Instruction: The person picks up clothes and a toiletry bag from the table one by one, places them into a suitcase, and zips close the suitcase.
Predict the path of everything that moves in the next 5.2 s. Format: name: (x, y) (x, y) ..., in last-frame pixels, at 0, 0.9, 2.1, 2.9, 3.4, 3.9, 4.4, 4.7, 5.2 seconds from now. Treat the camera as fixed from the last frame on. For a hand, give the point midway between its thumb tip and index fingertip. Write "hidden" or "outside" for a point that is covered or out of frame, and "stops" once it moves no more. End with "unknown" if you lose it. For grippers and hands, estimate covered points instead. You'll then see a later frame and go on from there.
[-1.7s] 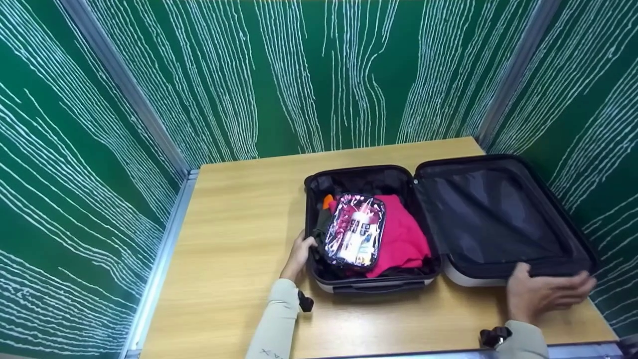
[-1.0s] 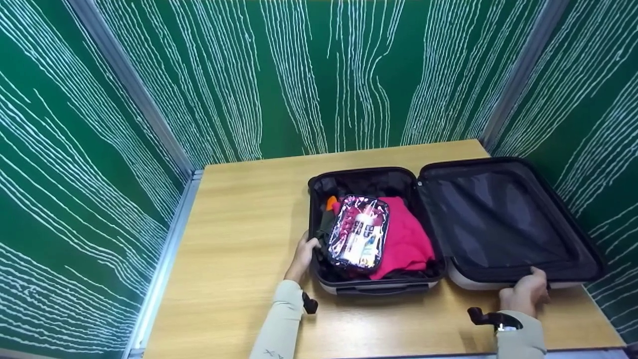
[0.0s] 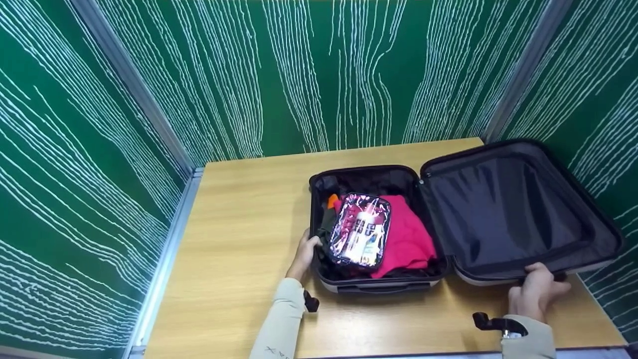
white hard-shell suitcase: (445, 221) (446, 205) (422, 199) (397, 209) (387, 215) (384, 218) stops
right hand: (554, 261) (560, 243) (508, 236) (445, 242) (410, 257) (399, 261) (393, 266) (431, 251) (455, 239)

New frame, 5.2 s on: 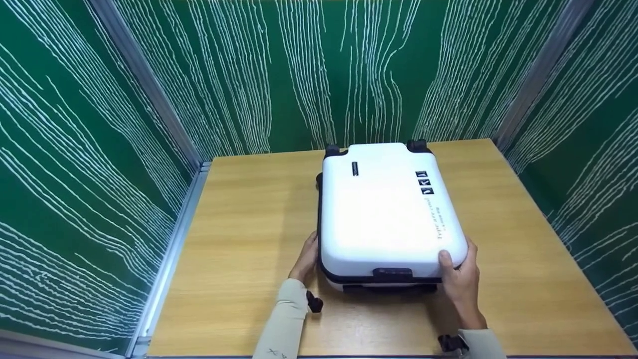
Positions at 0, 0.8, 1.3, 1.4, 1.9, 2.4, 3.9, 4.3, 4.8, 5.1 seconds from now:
white hard-shell suitcase: (389, 215) (382, 205) (377, 201) stops
left hand: (339, 227) (337, 220) (331, 213) (331, 213) (332, 213) (327, 211) (401, 218) stops
right hand: (465, 241) (456, 223) (451, 231) (455, 232) (457, 234) (458, 240) (463, 242) (464, 259) (439, 271) (401, 268)

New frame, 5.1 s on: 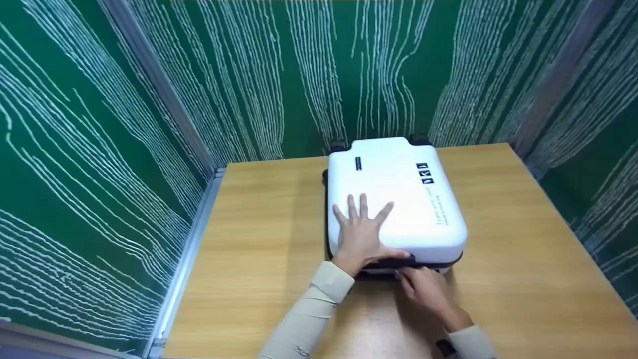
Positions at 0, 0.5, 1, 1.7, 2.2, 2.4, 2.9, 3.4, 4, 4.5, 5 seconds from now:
white hard-shell suitcase: (392, 205) (391, 206) (391, 207) (378, 209) (371, 216) (370, 216) (370, 213) (372, 208) stops
left hand: (412, 225) (389, 211) (380, 211) (402, 232) (406, 256) (409, 254) (422, 242) (436, 227) (376, 219) (360, 217) (366, 220)
right hand: (413, 276) (415, 275) (418, 273) (453, 254) (460, 237) (458, 235) (454, 247) (460, 255) (460, 252) (461, 252) (466, 252)

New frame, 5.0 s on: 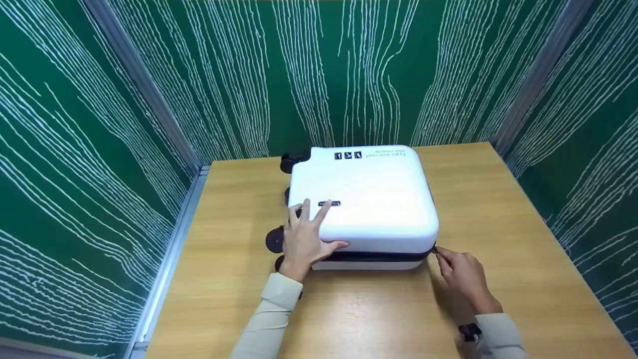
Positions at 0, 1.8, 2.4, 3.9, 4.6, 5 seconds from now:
left hand: (352, 219) (359, 221) (365, 225) (347, 247) (310, 236) (314, 238)
right hand: (449, 249) (421, 268) (395, 262) (421, 234) stops

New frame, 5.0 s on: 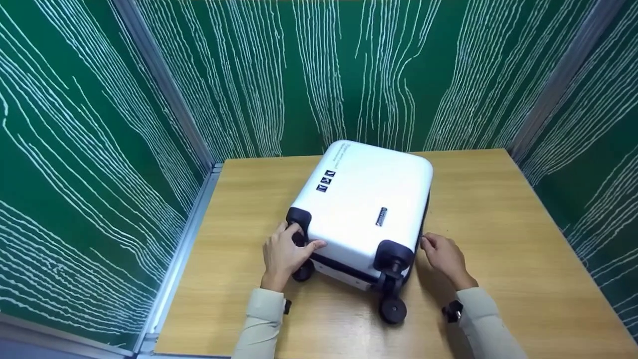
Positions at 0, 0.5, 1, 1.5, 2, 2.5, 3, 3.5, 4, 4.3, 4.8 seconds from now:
left hand: (326, 238) (339, 241) (341, 242) (341, 242) (353, 245) (372, 263) (357, 273) (360, 267) (358, 253) (359, 251) (360, 242)
right hand: (435, 241) (441, 256) (443, 276) (441, 280) (454, 260) (453, 241) stops

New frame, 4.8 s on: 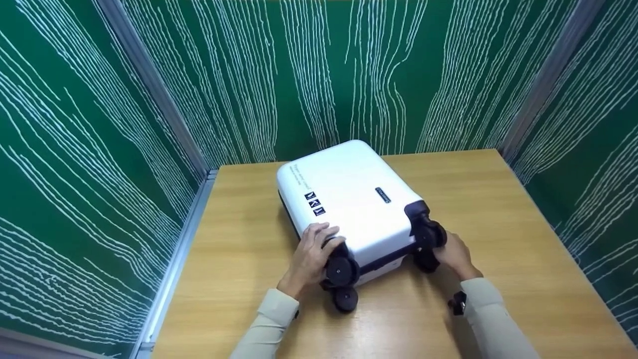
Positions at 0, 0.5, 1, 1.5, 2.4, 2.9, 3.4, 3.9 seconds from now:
left hand: (353, 244) (360, 241) (360, 240) (354, 238) (368, 238) (399, 239) (390, 248) (375, 233)
right hand: (446, 237) (445, 237) (450, 243) (459, 251) (403, 277) (429, 265) (435, 260) (438, 257)

